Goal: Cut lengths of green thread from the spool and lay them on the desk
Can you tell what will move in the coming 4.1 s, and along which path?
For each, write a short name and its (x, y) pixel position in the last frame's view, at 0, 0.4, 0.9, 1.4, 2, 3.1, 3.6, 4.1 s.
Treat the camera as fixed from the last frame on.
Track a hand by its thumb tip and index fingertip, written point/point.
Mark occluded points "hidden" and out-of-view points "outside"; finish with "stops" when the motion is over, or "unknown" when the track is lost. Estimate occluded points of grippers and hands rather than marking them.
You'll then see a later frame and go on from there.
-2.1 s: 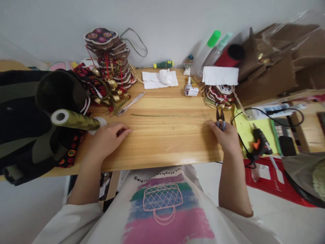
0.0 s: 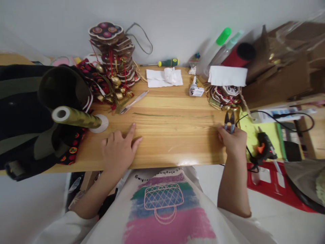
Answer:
blue-handled thread snips: (230, 123) (226, 121) (224, 120) (231, 121) (210, 132) stops
right hand: (218, 128)/(220, 131) (217, 126)/(219, 133) (217, 124)/(220, 130) (222, 123)/(219, 129) (214, 134)/(214, 125) stops

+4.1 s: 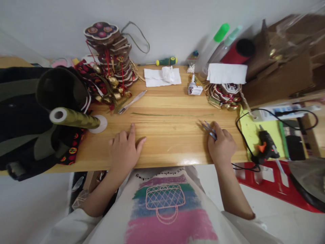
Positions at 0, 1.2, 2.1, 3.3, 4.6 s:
blue-handled thread snips: (210, 130) (209, 130) (208, 128) (208, 123) (214, 126)
left hand: (143, 138)/(132, 126) (143, 138)/(131, 125) (143, 137)/(131, 125) (141, 130)/(130, 119) (138, 130)/(128, 118)

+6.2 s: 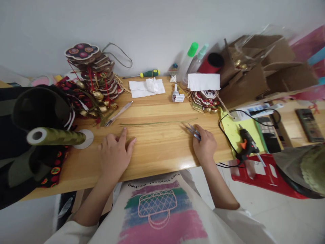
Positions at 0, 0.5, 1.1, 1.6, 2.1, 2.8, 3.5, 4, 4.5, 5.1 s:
blue-handled thread snips: (194, 132) (194, 130) (193, 130) (166, 143) (141, 139) (149, 136) (149, 137) (149, 139) (150, 140) (188, 141)
left hand: (132, 140)/(123, 131) (133, 140)/(124, 130) (132, 140)/(124, 131) (130, 143)/(125, 135) (130, 149)/(126, 140) (130, 147)/(126, 139) (130, 148)/(127, 139) (130, 149)/(129, 140) (129, 155)/(130, 146) (130, 155)/(130, 146)
right hand: (196, 135)/(195, 126) (197, 133)/(197, 123) (195, 133)/(195, 124) (169, 143)/(164, 132) (144, 141)/(140, 130) (153, 137)/(151, 127) (153, 138)/(150, 127) (152, 140)/(147, 129) (154, 142)/(151, 137) (191, 144)/(188, 137)

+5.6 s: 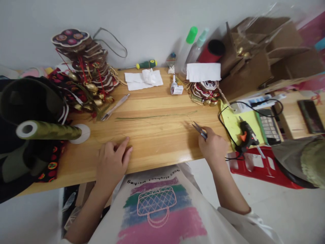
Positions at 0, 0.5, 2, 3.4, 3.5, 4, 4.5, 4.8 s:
blue-handled thread snips: (200, 131) (159, 134) (144, 133) (196, 131) (197, 131) (197, 129) (194, 126) (194, 125)
left hand: (129, 149)/(127, 139) (136, 142)/(135, 132) (129, 144)/(130, 136) (131, 143)/(128, 135) (132, 143)/(129, 134) (133, 143)/(127, 134) (129, 136)/(123, 126) (129, 135)/(121, 125)
right hand: (203, 135)/(203, 129) (164, 135)/(156, 122) (148, 134)/(143, 120) (200, 134)/(200, 122) (200, 134)/(201, 122) (200, 133)/(200, 121) (197, 129)/(200, 118) (197, 129)/(200, 118)

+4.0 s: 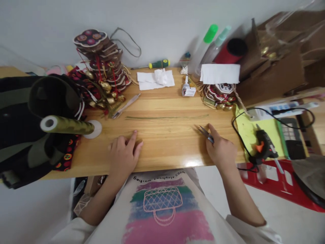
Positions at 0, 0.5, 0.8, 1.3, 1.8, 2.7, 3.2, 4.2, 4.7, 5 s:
blue-handled thread snips: (207, 134) (204, 130) (204, 130) (203, 129) (203, 128) (203, 127) (202, 127) (200, 125) stops
left hand: (140, 143)/(135, 133) (137, 136)/(131, 125) (137, 134)/(130, 124) (137, 134)/(129, 123) (137, 133)/(129, 122) stops
right hand: (209, 138)/(211, 126) (207, 134)/(210, 122) (206, 134)/(210, 122) (206, 132)/(210, 122) (205, 133)/(210, 121) (206, 132)/(211, 120) stops

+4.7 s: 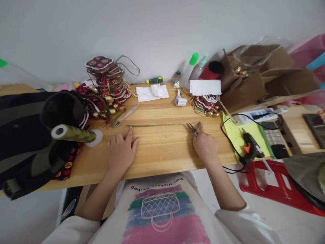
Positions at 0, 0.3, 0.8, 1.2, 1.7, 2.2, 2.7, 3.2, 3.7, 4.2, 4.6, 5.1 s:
blue-handled thread snips: (193, 129) (192, 127) (196, 127) (205, 125) (206, 128) (207, 136) stops
right hand: (197, 134)/(202, 124) (198, 135)/(203, 125) (199, 136)/(207, 127) (212, 138)/(212, 130) (210, 138)/(211, 130) unknown

